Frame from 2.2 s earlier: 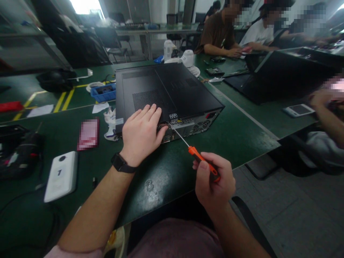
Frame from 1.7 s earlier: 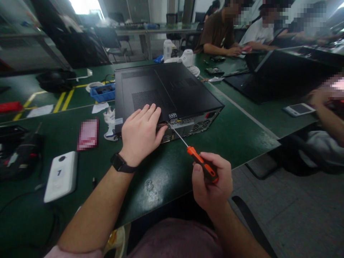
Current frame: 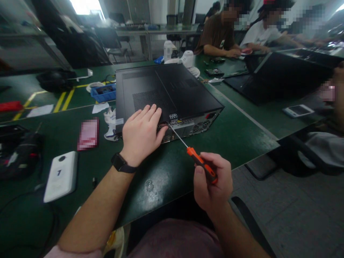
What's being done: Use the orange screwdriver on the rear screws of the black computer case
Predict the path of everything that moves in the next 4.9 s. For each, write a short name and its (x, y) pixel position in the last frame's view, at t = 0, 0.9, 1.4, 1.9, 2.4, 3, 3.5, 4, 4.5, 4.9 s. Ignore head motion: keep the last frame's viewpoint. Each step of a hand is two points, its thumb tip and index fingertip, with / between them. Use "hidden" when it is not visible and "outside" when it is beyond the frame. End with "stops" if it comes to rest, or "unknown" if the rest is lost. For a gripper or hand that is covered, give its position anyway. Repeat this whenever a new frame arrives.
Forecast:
orange and black screwdriver: (191, 152) (193, 151) (193, 151) (193, 147) (193, 144) (191, 151) stops
right hand: (197, 166)/(201, 154) (201, 163)/(202, 154) (200, 163)/(201, 155) (200, 160)/(204, 149) (200, 153)/(201, 143) (196, 164)/(198, 155) (196, 163)/(199, 154) (197, 162)/(199, 154) stops

